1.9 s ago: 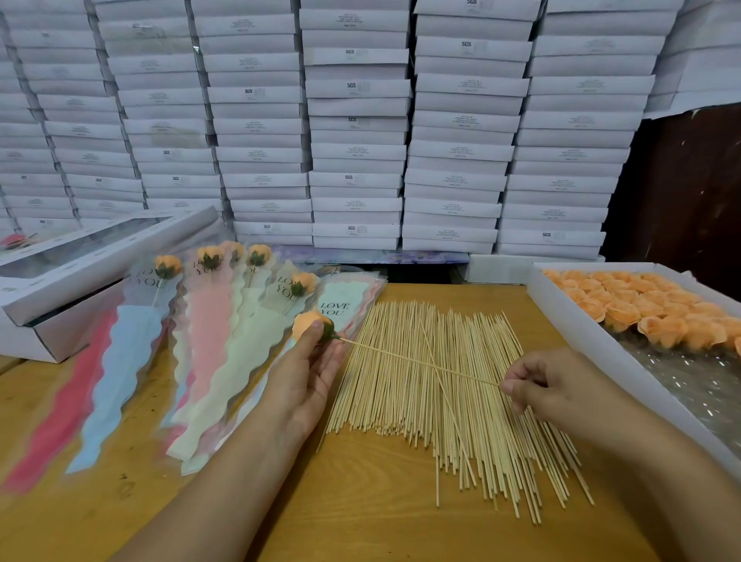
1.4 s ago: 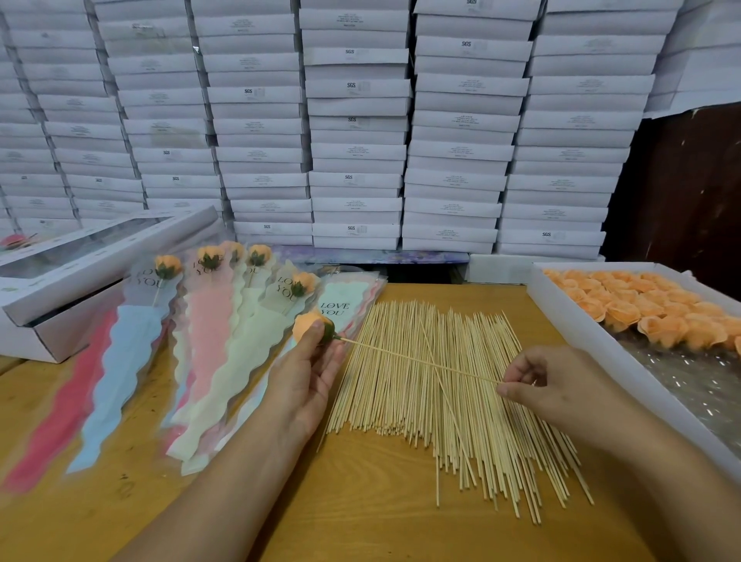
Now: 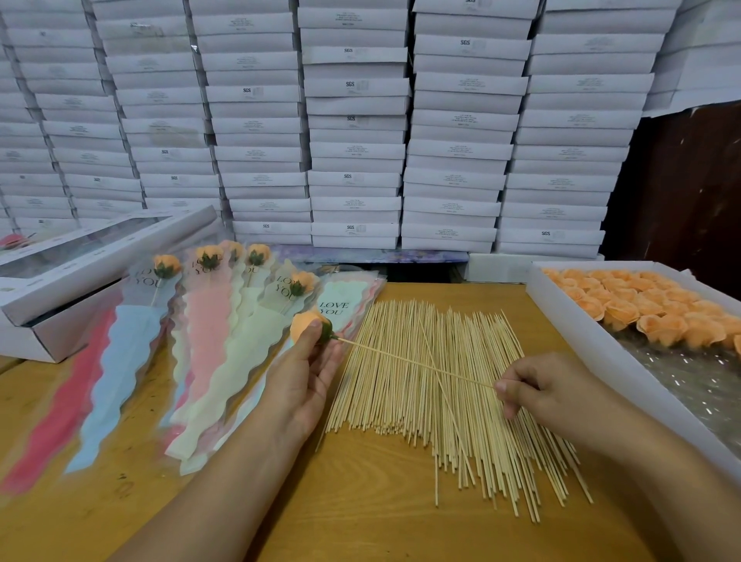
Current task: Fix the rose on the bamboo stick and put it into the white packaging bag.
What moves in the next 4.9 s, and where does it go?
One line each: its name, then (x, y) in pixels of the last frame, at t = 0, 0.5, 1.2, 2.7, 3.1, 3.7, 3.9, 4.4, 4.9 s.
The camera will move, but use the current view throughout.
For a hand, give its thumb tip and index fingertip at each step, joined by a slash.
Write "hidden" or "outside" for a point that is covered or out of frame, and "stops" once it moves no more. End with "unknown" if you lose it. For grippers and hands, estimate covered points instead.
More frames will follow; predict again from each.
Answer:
orange rose head: (309, 326) (318, 319) (381, 206) (384, 204) (384, 205) (384, 209) (383, 209) (423, 264) (430, 240)
bamboo stick: (455, 375) (452, 414) (476, 341) (477, 340) (477, 340) (478, 341) (474, 341) (459, 358) (461, 351)
white LOVE YOU packaging bag: (282, 353) (282, 353) (282, 353) (307, 357) (308, 358) (326, 386) (340, 384) (427, 421) (445, 430)
left hand: (326, 325)/(330, 332) (331, 314)/(342, 322) (308, 369)/(290, 387) (320, 373)/(290, 349) (309, 373)/(291, 349) (320, 369)/(320, 351) (335, 367)/(338, 349) (410, 395)/(426, 387) (413, 376)/(418, 356)
right hand: (491, 378)/(504, 413) (482, 443)/(479, 455) (503, 390)/(485, 387) (505, 386)/(484, 379) (502, 386)/(484, 380) (505, 386)/(486, 385) (501, 389)/(482, 384) (467, 396)/(449, 399) (462, 391)/(444, 393)

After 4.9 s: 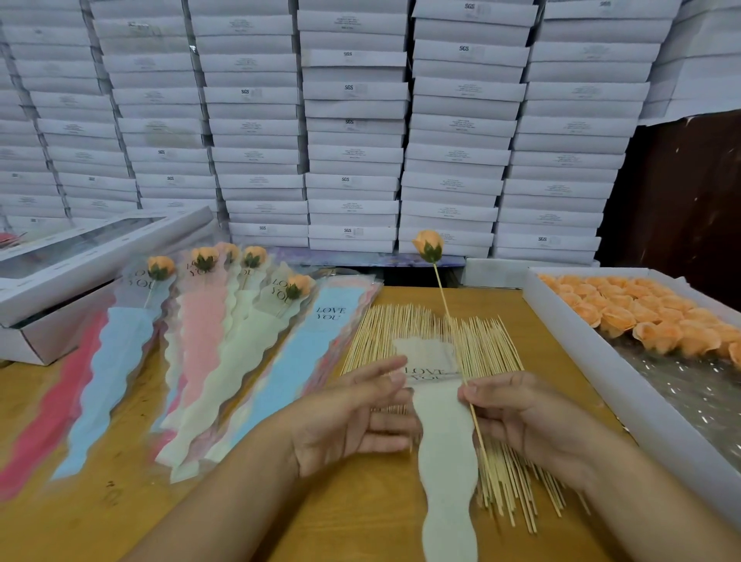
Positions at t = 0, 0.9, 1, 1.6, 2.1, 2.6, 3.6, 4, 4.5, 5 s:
orange rose head: (428, 246) (454, 211) (459, 215) (425, 225) (436, 219) (479, 204) (476, 146) (452, 159) (437, 186) (440, 188)
bamboo stick: (459, 358) (476, 338) (478, 340) (454, 341) (454, 345) (480, 331) (463, 285) (440, 300) (426, 319) (426, 321)
white LOVE YOU packaging bag: (445, 446) (424, 489) (432, 493) (421, 516) (424, 530) (393, 524) (392, 517) (402, 527) (400, 532) (396, 535)
left hand: (410, 383)/(415, 362) (414, 405)/(415, 377) (418, 410)/(421, 380) (393, 375)/(381, 344) (408, 380)/(415, 386) (423, 413)/(409, 385) (419, 410)/(407, 383) (405, 379)/(405, 379) (422, 406)/(414, 380) (423, 410)/(416, 378)
right hand: (460, 399)/(441, 400) (475, 379)/(452, 383) (476, 381)/(456, 382) (460, 394)/(442, 397) (453, 393)/(437, 394) (468, 359)/(462, 363) (453, 309)/(449, 313) (427, 328)/(424, 328) (413, 346)/(409, 350) (410, 354)/(410, 352)

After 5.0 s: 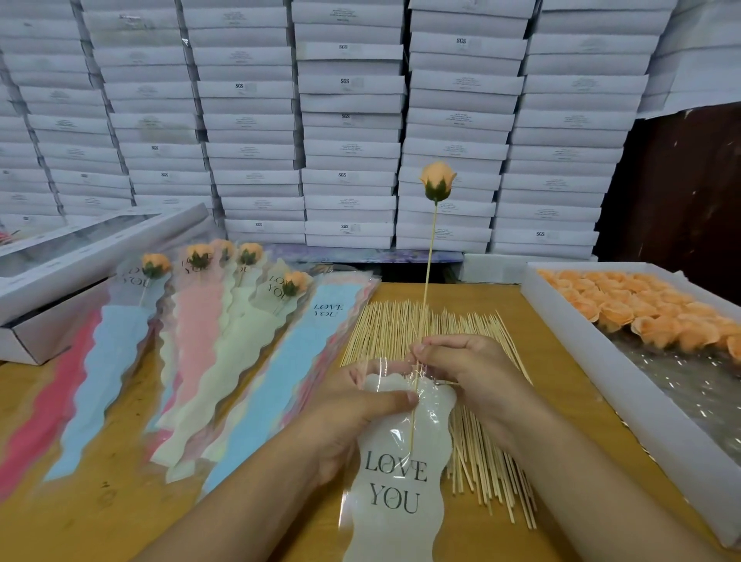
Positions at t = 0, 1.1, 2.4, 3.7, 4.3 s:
orange rose head: (438, 182) (464, 237) (428, 318) (420, 369) (408, 416)
bamboo stick: (424, 317) (435, 379) (423, 451) (409, 477) (391, 507)
left hand: (421, 407)/(414, 374) (436, 422)/(429, 383) (432, 410)/(419, 385) (427, 393)/(415, 375) (427, 388)/(409, 365)
right hand: (408, 351)/(408, 349) (436, 325)/(426, 335) (416, 354)/(408, 363) (430, 346)/(410, 350) (430, 333)/(393, 337)

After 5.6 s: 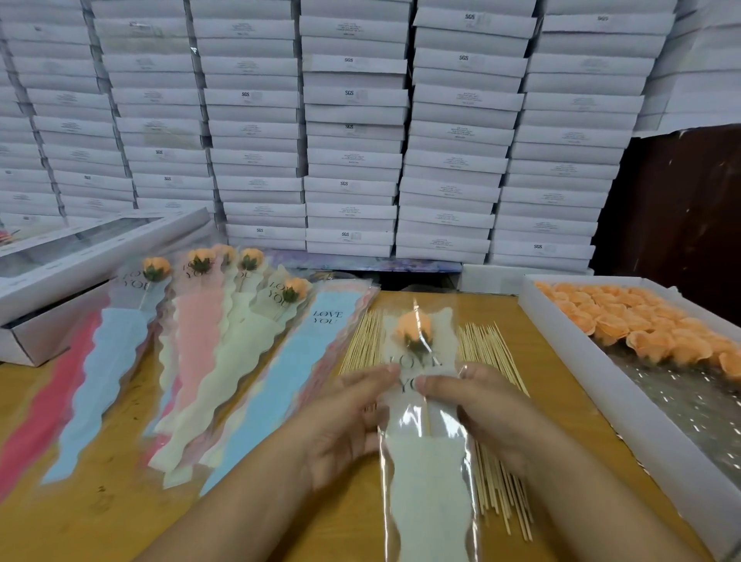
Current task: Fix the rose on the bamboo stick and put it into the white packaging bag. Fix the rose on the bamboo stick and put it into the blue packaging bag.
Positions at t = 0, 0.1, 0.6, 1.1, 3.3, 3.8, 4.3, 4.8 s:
orange rose head: (413, 330) (437, 317) (408, 293) (443, 276) (145, 263) stops
bamboo stick: (425, 417) (434, 403) (416, 365) (441, 345) (136, 298) stops
white LOVE YOU packaging bag: (428, 469) (425, 446) (417, 418) (431, 403) (119, 349) stops
left hand: (405, 373)/(405, 370) (428, 407)/(428, 403) (436, 422)/(439, 413) (440, 460)/(450, 445) (131, 380)/(79, 353) (305, 319)/(301, 297) (456, 439)/(451, 411) (443, 420)/(444, 400)
right hand: (412, 385)/(405, 388) (426, 367)/(417, 369) (415, 379)/(405, 380) (434, 361)/(426, 362) (470, 345)/(448, 349) stops

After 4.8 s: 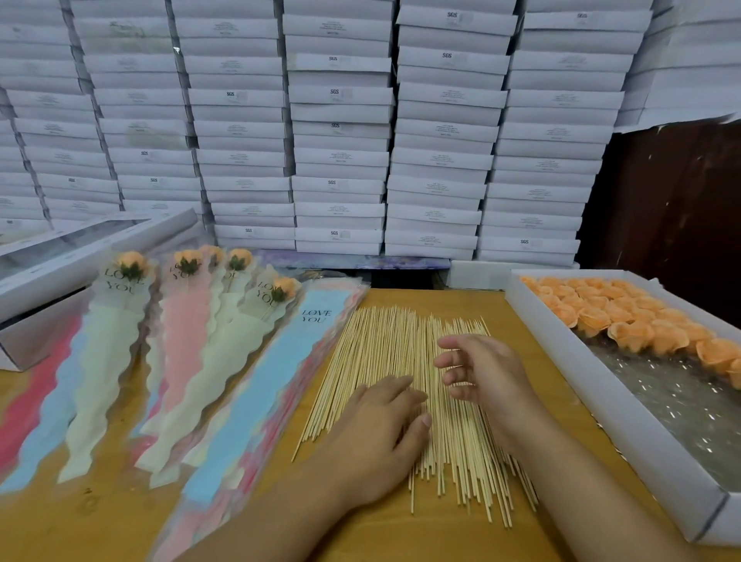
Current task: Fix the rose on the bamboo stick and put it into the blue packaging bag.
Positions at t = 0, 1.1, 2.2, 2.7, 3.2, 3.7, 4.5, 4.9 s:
orange rose head: hidden hidden hidden (523, 359) (411, 381) (385, 366) (351, 343) (337, 337)

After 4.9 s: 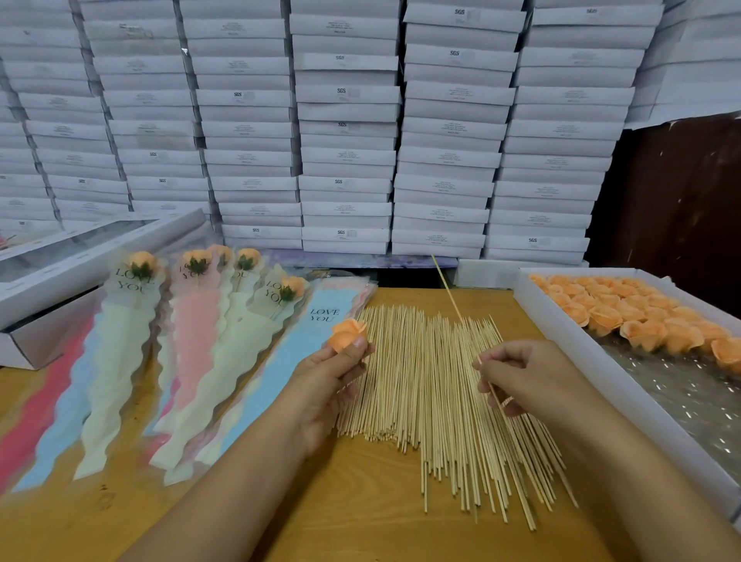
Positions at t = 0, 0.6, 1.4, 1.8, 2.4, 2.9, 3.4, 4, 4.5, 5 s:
orange rose head: (347, 336) (328, 329) (313, 328) (314, 329) (309, 328) (308, 332) (308, 332) (306, 332) (310, 330) (343, 299)
bamboo stick: (479, 358) (471, 358) (460, 381) (462, 383) (456, 375) (453, 378) (452, 375) (451, 376) (448, 395) (429, 419)
left hand: (365, 342)/(371, 341) (345, 332)/(357, 337) (332, 327)/(339, 329) (334, 330)/(341, 333) (327, 327)/(335, 329) (328, 334)/(333, 334) (326, 334)/(331, 331) (326, 333)/(331, 333) (327, 328)/(332, 329) (335, 319)/(346, 327)
right hand: (475, 361)/(471, 368) (485, 367)/(472, 366) (488, 385)/(475, 386) (486, 386)/(474, 385) (466, 383)/(474, 385) (465, 377)/(472, 400) (460, 385)/(471, 388) (466, 375)/(471, 399) (460, 398)/(466, 428) (439, 458)/(433, 450)

